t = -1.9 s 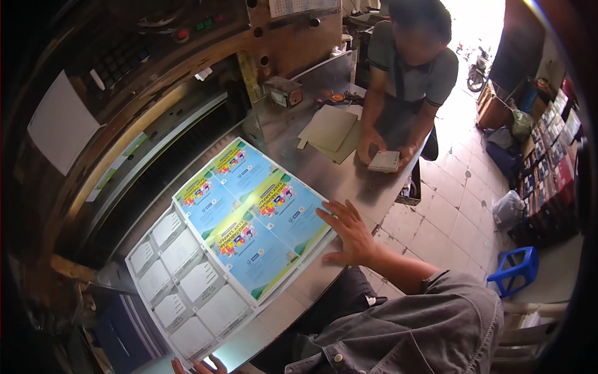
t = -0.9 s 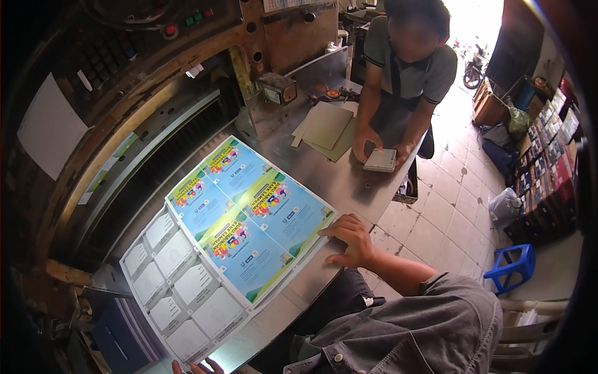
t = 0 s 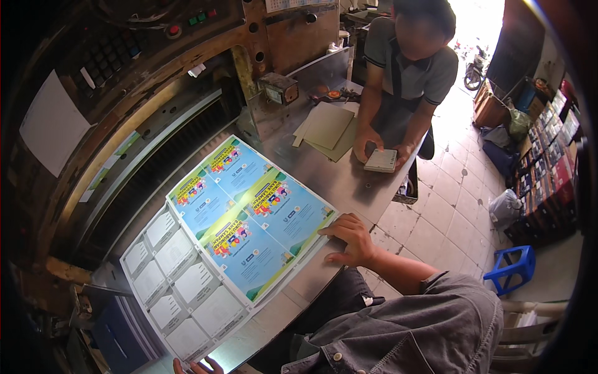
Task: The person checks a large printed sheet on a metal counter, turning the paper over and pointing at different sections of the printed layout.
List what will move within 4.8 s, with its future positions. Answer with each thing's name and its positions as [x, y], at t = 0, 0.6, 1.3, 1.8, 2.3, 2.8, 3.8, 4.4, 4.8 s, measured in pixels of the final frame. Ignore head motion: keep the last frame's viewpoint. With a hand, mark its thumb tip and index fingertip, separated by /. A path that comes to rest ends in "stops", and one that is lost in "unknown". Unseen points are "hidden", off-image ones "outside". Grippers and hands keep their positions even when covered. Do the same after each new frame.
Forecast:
left hand: [190, 363]/[177, 361] [191, 363]/[177, 361] [195, 364]/[177, 361] [196, 362]/[180, 359] [200, 358]/[181, 358] [199, 356]/[178, 356] [194, 364]/[178, 360] [188, 363]/[173, 359] [198, 351]/[180, 349]
right hand: [325, 259]/[323, 230] [324, 258]/[322, 230] [324, 260]/[321, 232] [327, 254]/[327, 225] [331, 249]/[329, 220] [330, 246]/[327, 216] [329, 254]/[329, 225] [334, 241]/[336, 213] [340, 222]/[338, 204]

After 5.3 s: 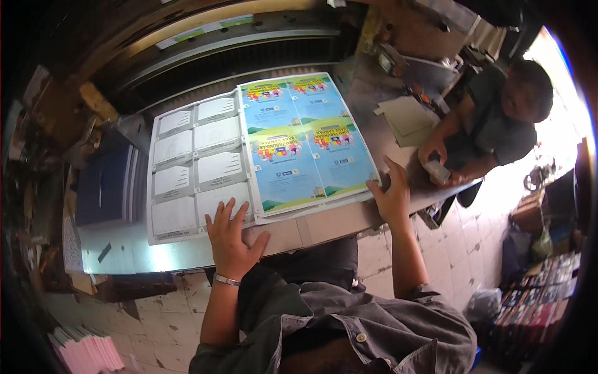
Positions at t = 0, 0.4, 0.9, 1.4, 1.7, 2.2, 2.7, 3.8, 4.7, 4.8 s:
colorful blue and yellow printed sheet: [302, 124] [301, 125] [312, 132] [311, 148] [307, 146] [311, 142] [309, 142] [308, 140] [309, 141] [314, 139]
right hand: [370, 181]/[386, 157] [355, 186]/[370, 150] [390, 177]/[390, 156] [392, 196]/[390, 176] [396, 190]/[393, 166] [384, 197]/[385, 174] [384, 188]/[385, 170] [380, 189]/[383, 170] [386, 189]/[390, 170] [386, 194]/[391, 170]

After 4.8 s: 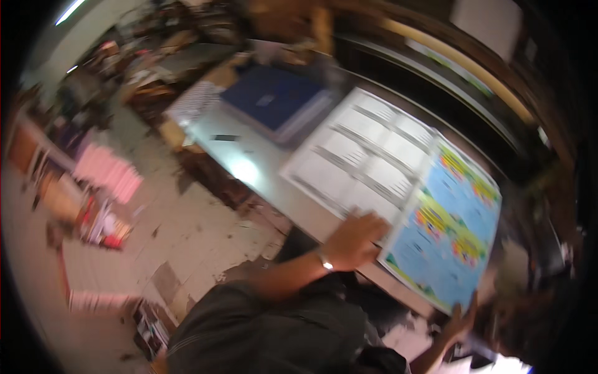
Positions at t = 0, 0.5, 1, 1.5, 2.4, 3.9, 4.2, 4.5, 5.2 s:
colorful blue and yellow printed sheet: [455, 219] [440, 228] [428, 237] [430, 235] [446, 247] [429, 238] [428, 228] [433, 218] [475, 235]
left hand: [376, 251]/[388, 222] [375, 238]/[375, 211] [360, 247]/[362, 207] [387, 215]/[373, 177] [434, 163]/[398, 115] [395, 197]/[392, 173] [397, 184]/[402, 164] [388, 176]/[399, 153] [415, 164]/[419, 137]
right hand: [457, 302]/[474, 288] [449, 319]/[460, 298] [428, 325]/[440, 303] [451, 291]/[474, 275] [508, 215]/[535, 220] [455, 261]/[478, 255] [458, 256]/[476, 250] [453, 244]/[467, 233] [501, 270]/[514, 258]

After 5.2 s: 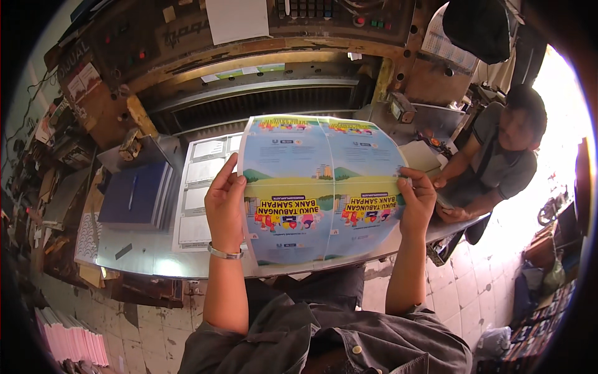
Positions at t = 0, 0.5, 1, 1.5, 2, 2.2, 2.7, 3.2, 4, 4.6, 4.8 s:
colorful blue and yellow printed sheet: [335, 181] [336, 181] [267, 195] [262, 223] [286, 209] [274, 206] [264, 176] [266, 175] [264, 173] [272, 180] [277, 186]
left hand: [242, 175]/[235, 152] [240, 174]/[233, 150] [178, 199]/[175, 179] [178, 219]/[181, 201] [227, 217]/[229, 203] [211, 212]/[212, 199] [214, 193]/[213, 182] [214, 192]/[213, 181] [215, 194]/[215, 184] [216, 195]/[216, 184] [219, 192]/[220, 181]
right hand: [397, 181]/[402, 162] [401, 181]/[410, 158] [346, 195]/[351, 163] [340, 209]/[344, 174] [270, 223]/[269, 177] [305, 194]/[319, 162] [285, 272]/[287, 226] [276, 273]/[273, 243] [315, 257]/[313, 224] [350, 226]/[365, 194] [351, 227]/[361, 198]

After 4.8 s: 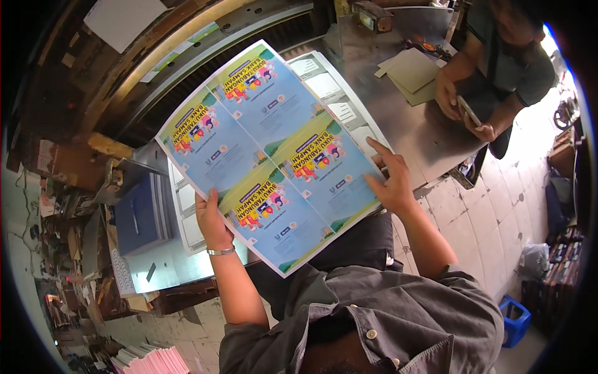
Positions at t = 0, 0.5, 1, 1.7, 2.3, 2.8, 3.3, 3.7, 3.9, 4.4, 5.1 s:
colorful blue and yellow printed sheet: [269, 157] [276, 160] [312, 122] [313, 120] [320, 115] [324, 122] [322, 121] [320, 119] [319, 119] [321, 118] [317, 124]
left hand: [212, 187]/[210, 174] [220, 185]/[204, 167] [242, 194]/[213, 171] [230, 240]/[208, 227] [234, 232]/[213, 221] [235, 232]/[210, 224] [233, 234]/[211, 224] [244, 233]/[216, 222] [245, 234]/[216, 223] unknown
right hand: [367, 176]/[369, 140] [368, 176]/[363, 160] [379, 168]/[385, 138] [397, 164]/[404, 139] [407, 158]/[410, 141] [394, 162]/[402, 141] [401, 168]/[402, 143] [411, 163]/[410, 141] [411, 163]/[411, 140] [412, 160]/[411, 139] [400, 173]/[398, 144]

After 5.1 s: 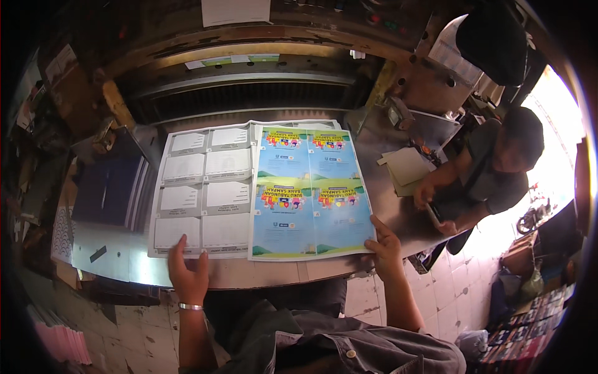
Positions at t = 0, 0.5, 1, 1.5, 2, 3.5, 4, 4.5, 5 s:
colorful blue and yellow printed sheet: [309, 179] [290, 228] [293, 206] [290, 193] [291, 193] [249, 190] [309, 194] [311, 200] [307, 200]
left hand: [205, 255]/[187, 236] [232, 249]/[238, 230] [239, 231]/[237, 206] [241, 218]/[233, 195] [244, 217]/[232, 194] [199, 215]/[190, 194] [261, 213]/[251, 190] [261, 222]/[248, 199] [259, 224]/[246, 201]
right hand: [367, 241]/[371, 218] [366, 289]/[359, 258] [362, 263]/[369, 228] [361, 196]/[370, 184] [233, 180]/[249, 186] [287, 218]/[294, 209] [295, 203]/[303, 186] [273, 194]/[282, 164] [260, 203]/[280, 173]

